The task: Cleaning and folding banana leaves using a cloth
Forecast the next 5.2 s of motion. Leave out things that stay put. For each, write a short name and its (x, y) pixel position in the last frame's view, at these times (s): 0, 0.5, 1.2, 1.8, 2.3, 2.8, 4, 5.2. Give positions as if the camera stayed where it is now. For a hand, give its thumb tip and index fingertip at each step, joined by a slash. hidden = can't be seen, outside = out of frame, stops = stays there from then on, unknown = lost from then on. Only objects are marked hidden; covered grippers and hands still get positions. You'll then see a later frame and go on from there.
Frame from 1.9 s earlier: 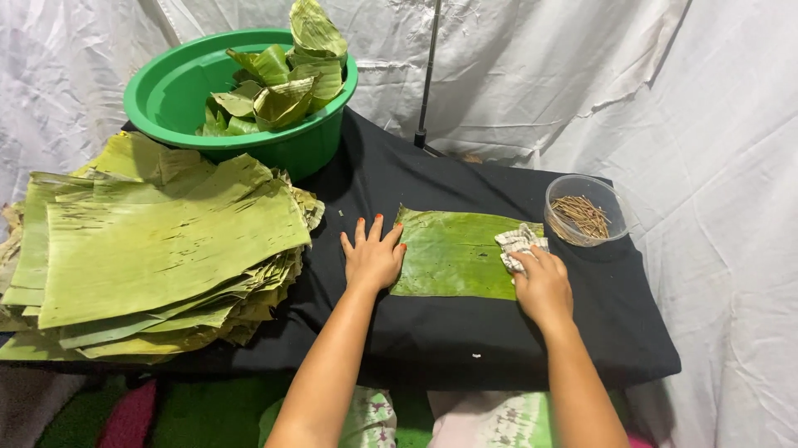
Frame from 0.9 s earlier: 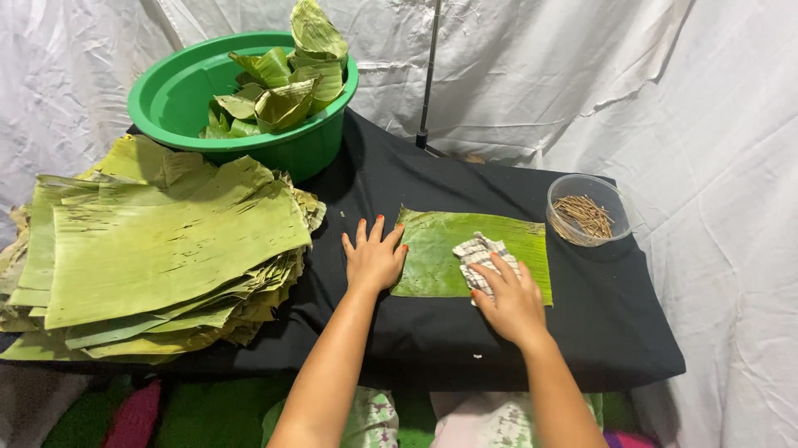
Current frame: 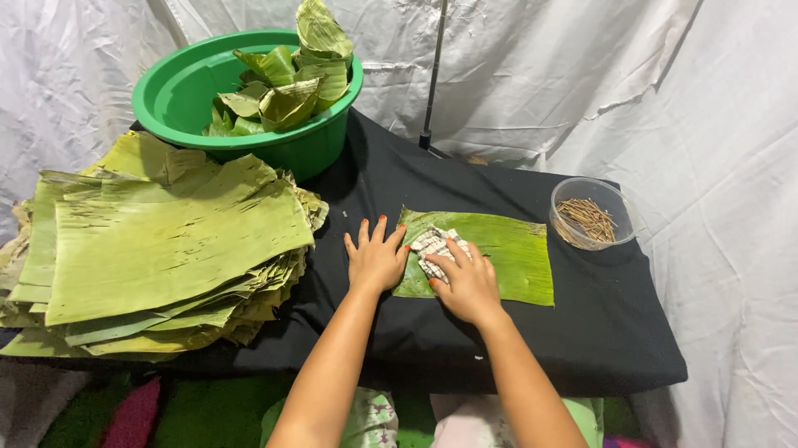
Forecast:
white checkered cloth: (438, 251) (480, 254) (472, 234) (477, 233) (523, 237) (470, 258) (598, 277) (610, 302)
left hand: (404, 246)/(402, 230) (405, 247)/(402, 230) (405, 248)/(403, 231) (406, 248)/(405, 231) (406, 246)/(405, 231) (405, 247)/(404, 230) (406, 248)/(405, 232) (410, 292)/(412, 271)
right hand: (434, 282)/(429, 260) (470, 281)/(468, 258) (473, 259)/(467, 241) (462, 259)/(463, 235) (516, 261)/(512, 246) (459, 288)/(458, 263) (583, 296)/(583, 280) (538, 302)/(541, 287)

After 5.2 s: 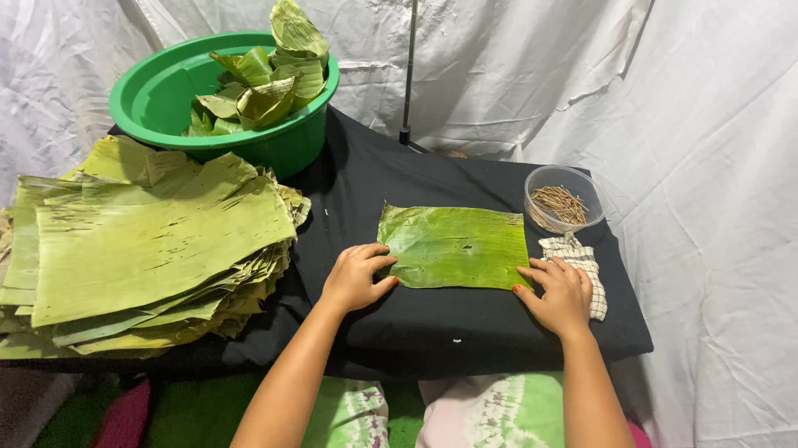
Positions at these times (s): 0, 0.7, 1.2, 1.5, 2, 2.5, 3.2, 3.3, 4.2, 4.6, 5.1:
left hand: (393, 280)/(394, 260) (378, 258)/(379, 260) (392, 267)/(384, 261) (397, 291)/(390, 252) (376, 265)/(386, 255) (375, 232)/(379, 235) (372, 209)/(374, 212) (372, 212)/(375, 214) (372, 232)/(380, 195) (378, 228)/(376, 198) (376, 245)/(357, 224)
right hand: (516, 286)/(519, 271) (526, 297)/(519, 268) (523, 281)/(517, 276) (524, 279)/(519, 275) (530, 280)/(524, 275) (554, 264)/(547, 267) (507, 243)/(510, 227) (509, 246)/(515, 224) (503, 249)/(499, 242) stops

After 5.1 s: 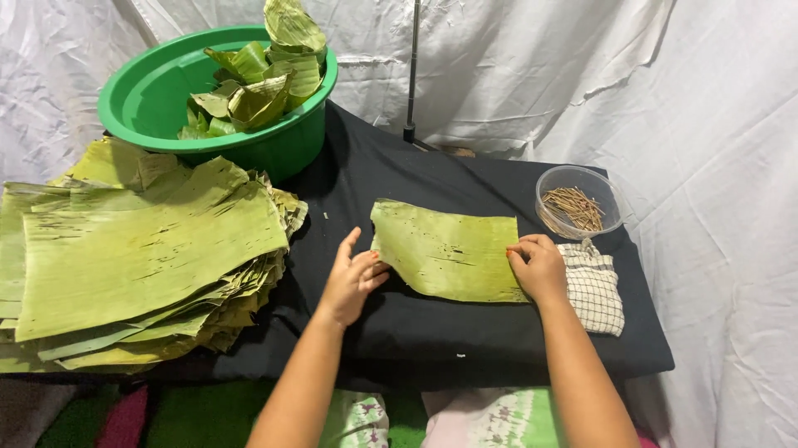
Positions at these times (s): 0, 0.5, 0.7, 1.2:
rectangular green banana leaf: (448, 255) (450, 244) stops
left hand: (376, 255)/(358, 231) (393, 248)/(390, 239) (410, 246)/(402, 239) (412, 239)/(411, 229)

